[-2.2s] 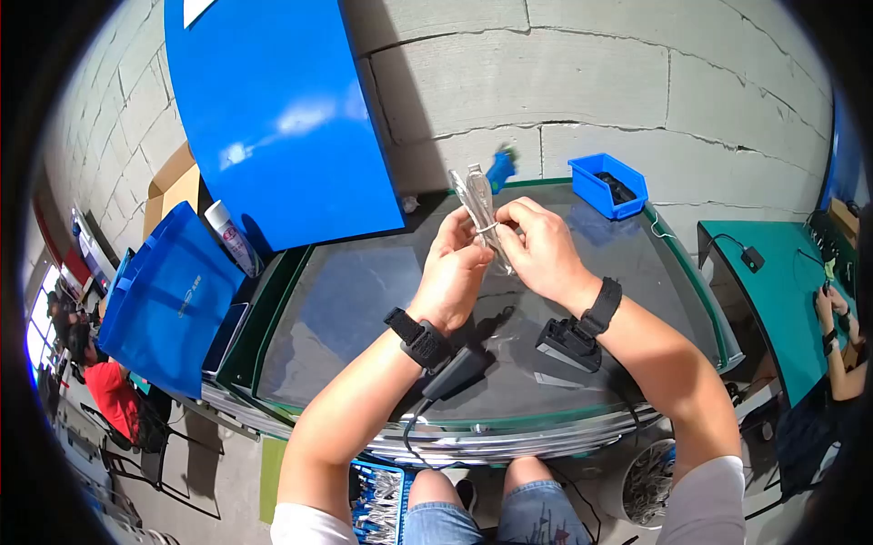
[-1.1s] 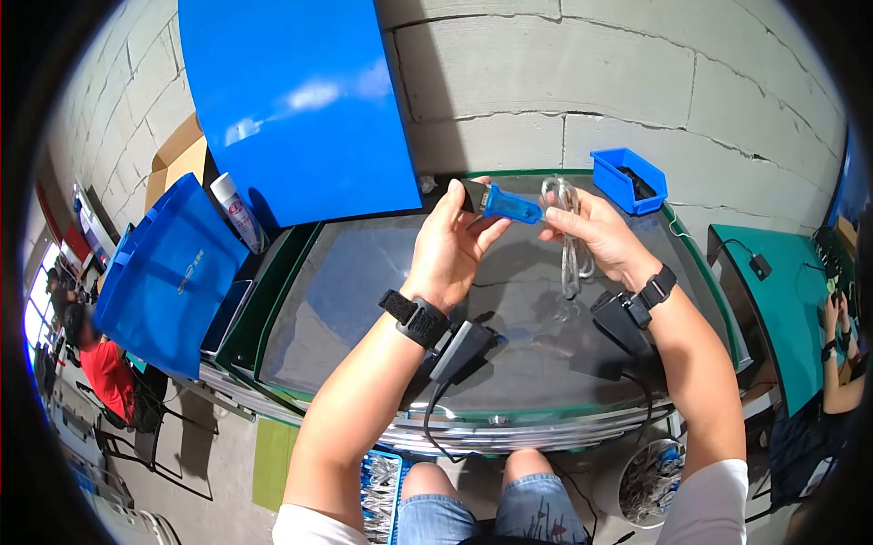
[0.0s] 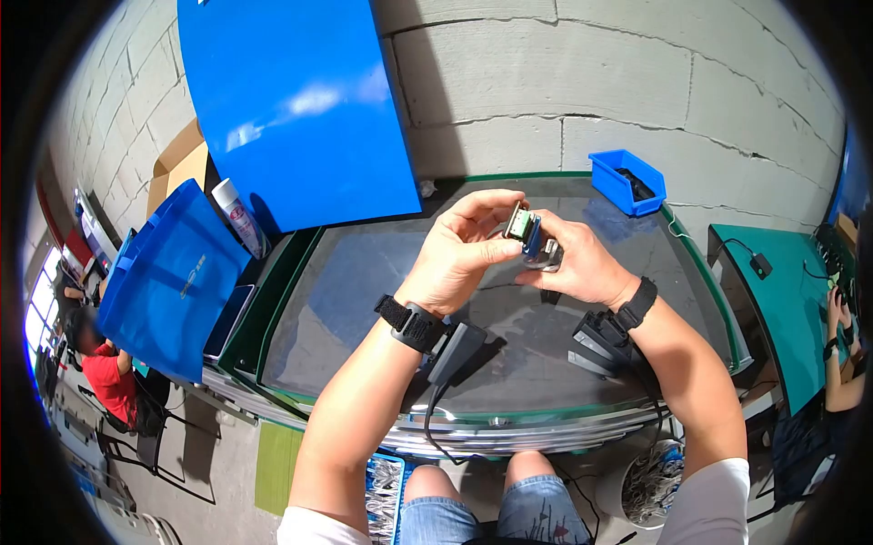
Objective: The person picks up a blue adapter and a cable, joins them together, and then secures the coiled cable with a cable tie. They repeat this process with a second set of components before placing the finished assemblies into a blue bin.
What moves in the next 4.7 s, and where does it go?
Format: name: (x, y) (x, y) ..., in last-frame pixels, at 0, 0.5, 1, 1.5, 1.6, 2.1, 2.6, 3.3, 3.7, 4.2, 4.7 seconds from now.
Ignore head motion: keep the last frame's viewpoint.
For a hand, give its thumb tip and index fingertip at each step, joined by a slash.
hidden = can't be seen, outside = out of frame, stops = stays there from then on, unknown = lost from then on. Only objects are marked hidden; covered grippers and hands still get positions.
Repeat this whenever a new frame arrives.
blue adapter with coiled silver cable: (542, 249) (548, 244) (553, 246) (557, 250) (557, 250) (555, 239) (550, 233) (552, 236) (547, 235) (549, 238) (554, 239)
small green terminal block board: (520, 223) (528, 235) (533, 240) (539, 256) (539, 257) (533, 241) (516, 228) (493, 221) (495, 221) (517, 235) (515, 232)
left hand: (518, 251)/(513, 194) (524, 262)/(524, 205) (521, 265)/(525, 208) (526, 293)/(532, 232) (526, 296)/(532, 234) (526, 273)/(526, 216) (524, 239)/(516, 217) (495, 222)/(490, 212) (478, 206)/(494, 197) (502, 219)/(516, 204) (497, 218)/(512, 205)
right hand: (522, 281)/(518, 221) (525, 262)/(523, 230) (532, 264)/(529, 232) (525, 266)/(522, 226) (527, 267)/(523, 227) (536, 252)/(531, 215) (554, 241)/(551, 219) (557, 247)/(564, 232) (544, 249)/(548, 228) (541, 253)/(536, 222) (545, 251)/(534, 214)

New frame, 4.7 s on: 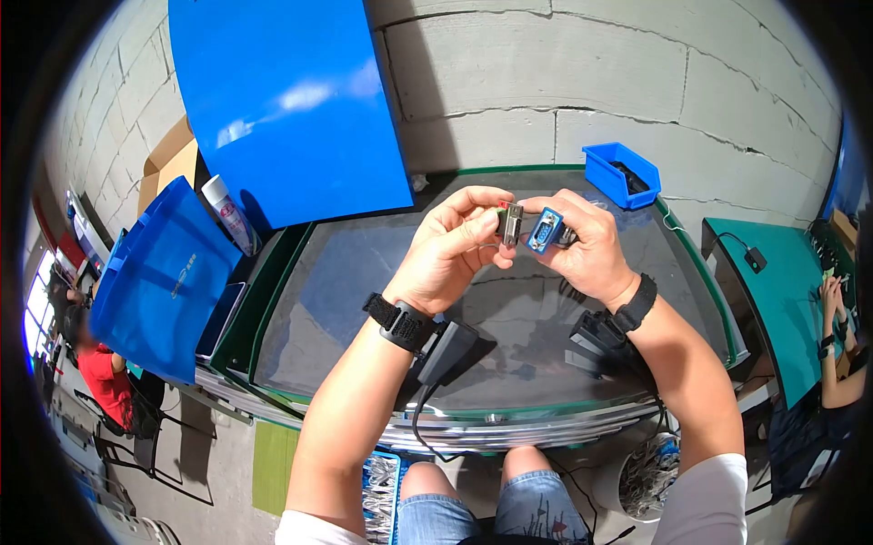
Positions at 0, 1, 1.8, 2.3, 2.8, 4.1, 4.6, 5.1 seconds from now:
blue adapter with coiled silver cable: (550, 232) (544, 228) (540, 229) (539, 235) (530, 230) (542, 232) (528, 237) (521, 234)
small green terminal block board: (510, 225) (513, 222) (509, 221) (505, 227) (477, 214) hidden (428, 181) (439, 168)
left hand: (491, 210)/(506, 197) (503, 223)/(501, 197) (514, 229)/(503, 207) (509, 229)/(503, 213) (508, 221)/(505, 205) (456, 193)/(473, 195) (498, 213)/(498, 195) (531, 253)/(506, 203)
right hand: (540, 244)/(529, 207) (539, 240)/(532, 208) (540, 240)/(539, 215) (538, 247)/(541, 226) (529, 252)/(532, 216) (536, 240)/(534, 210) (533, 228)/(533, 206) (529, 222)/(526, 205)

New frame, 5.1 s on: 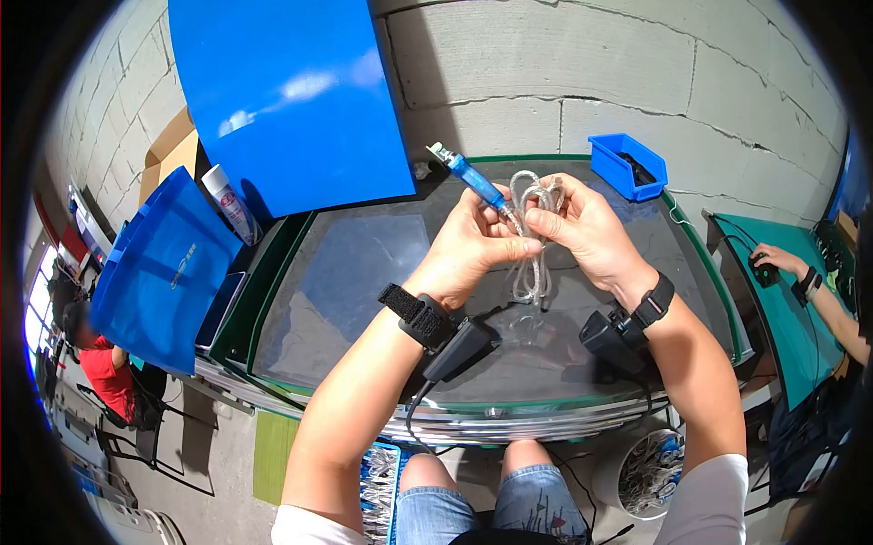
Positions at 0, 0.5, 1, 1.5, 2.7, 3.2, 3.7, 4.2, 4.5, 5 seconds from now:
blue adapter with coiled silver cable: (525, 222) (524, 220) (523, 222) (524, 226) (519, 228) (522, 231) (521, 233) (515, 228) (513, 228) (507, 223)
small green terminal block board: (441, 154) (430, 163) (420, 179) (423, 180) (418, 185) (419, 184) (420, 182) (411, 188) (418, 196) (396, 184)
left hand: (535, 242)/(509, 190) (529, 230)/(508, 199) (516, 219)/(506, 200) (517, 218)/(501, 200) (502, 213)/(495, 192) (505, 204)/(496, 189) (508, 203)/(496, 184) (493, 210)/(487, 181) (494, 203)/(494, 176) (479, 186)/(479, 168)
right hand: (534, 210)/(530, 193) (536, 212)/(536, 199) (537, 220)/(526, 213) (531, 221)/(531, 216) (530, 214)/(531, 209) (534, 212)/(524, 206) (528, 226)/(517, 198) (541, 203)/(531, 194) (536, 211)/(524, 193) (552, 196)/(538, 177)

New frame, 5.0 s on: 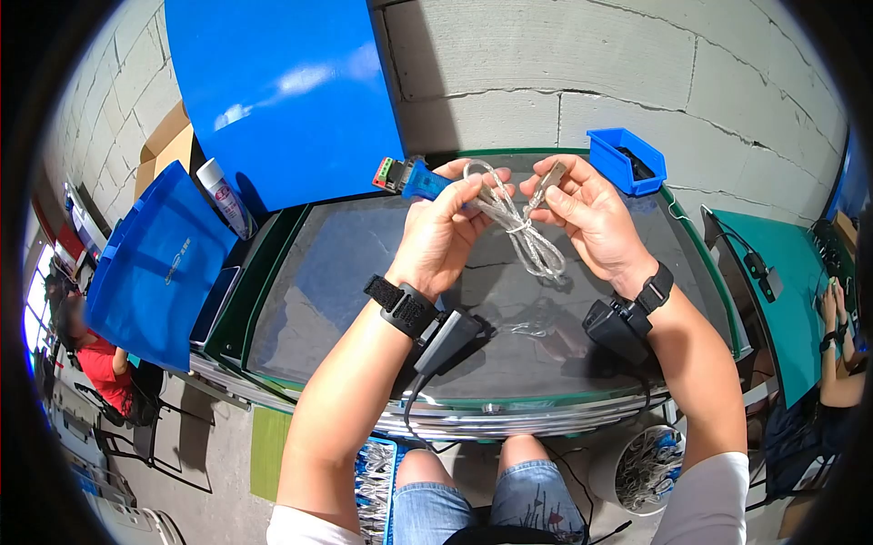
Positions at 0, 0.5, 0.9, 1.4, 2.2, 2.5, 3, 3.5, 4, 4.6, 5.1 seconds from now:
blue adapter with coiled silver cable: (505, 215) (487, 213) (486, 211) (497, 223) (462, 202) (473, 192) stops
small green terminal block board: (391, 174) (410, 135) (417, 133) (466, 130) (376, 161) (369, 186) (377, 188) (396, 177) (395, 179) (406, 198) (399, 193)
left hand: (476, 177)/(477, 160) (512, 213)/(513, 212) (511, 210)/(513, 212) (523, 226)/(526, 235) (476, 176)/(484, 183) (492, 212)/(487, 172) (495, 204)/(486, 166) (494, 222)/(490, 181) (501, 207)/(492, 180) (493, 195)/(496, 182) (504, 215)/(497, 185)
right hand: (551, 187)/(537, 168) (542, 195)/(533, 177) (543, 196)/(534, 173) (556, 186)/(566, 207) (501, 263)/(507, 226) (525, 222)/(519, 207) (526, 214)/(524, 211) (538, 203)/(530, 193) (525, 232)/(510, 212) (528, 225)/(531, 216) (525, 224)/(533, 230)

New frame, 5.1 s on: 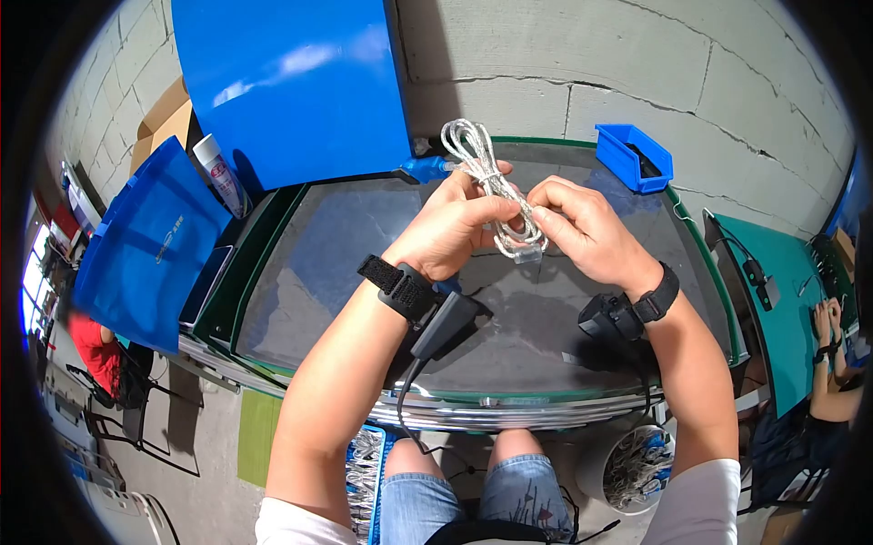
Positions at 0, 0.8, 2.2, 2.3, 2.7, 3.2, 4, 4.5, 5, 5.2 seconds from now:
blue adapter with coiled silver cable: (486, 181) (474, 175) (458, 167) (460, 167) (458, 171) (462, 185) (548, 201) (655, 300) (714, 463) (679, 486)
small green terminal block board: (404, 173) (376, 202) (351, 175) (351, 175) (354, 175) (370, 197) (471, 138) (565, 247) hidden hidden
left hand: (515, 202)/(506, 171) (515, 186)/(503, 179) (507, 170)/(497, 172) (508, 171)/(499, 174) (507, 170)/(500, 184) (502, 171)/(504, 185) (568, 298)/(575, 256) (622, 370)/(641, 309) (457, 443)/(466, 413) (379, 436)/(382, 413)
right hand: (536, 213)/(542, 220) (530, 216)/(537, 198) (519, 234)/(525, 209) (518, 238)/(526, 210) (517, 233)/(526, 210) (510, 240)/(530, 218) (543, 203)/(521, 200) (650, 302)/(630, 272) (718, 460)/(721, 450) (689, 480)/(684, 481)

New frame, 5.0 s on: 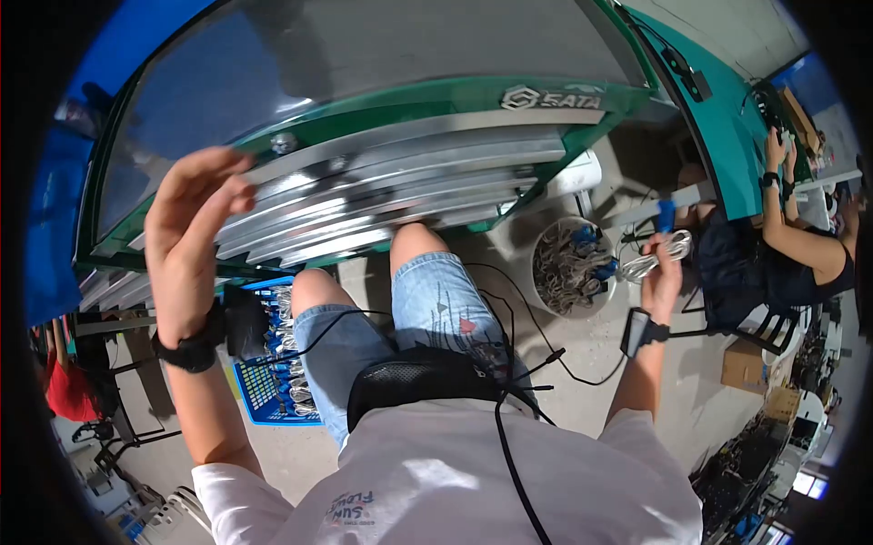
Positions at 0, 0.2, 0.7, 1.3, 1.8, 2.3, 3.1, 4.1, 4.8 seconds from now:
blue adapter with coiled silver cable: (657, 251) (620, 287) (588, 268) hidden hidden hidden hidden hidden hidden
blue adapter with coiled silver cable: hidden hidden hidden hidden hidden (318, 394) (182, 355) outside outside
left hand: (223, 191)/(230, 150) (185, 236)/(185, 208) (170, 304)/(167, 293) (232, 361)/(228, 362) (300, 402)/(303, 402) (320, 389)/(328, 396) (177, 368)/(174, 350) unknown
right hand: (661, 247)/(663, 235) (630, 281)/(625, 281) (589, 274)/(587, 287) (598, 283)/(607, 285) (536, 244)/(537, 235) (449, 225)/(444, 215) (360, 240)/(341, 239) outside outside

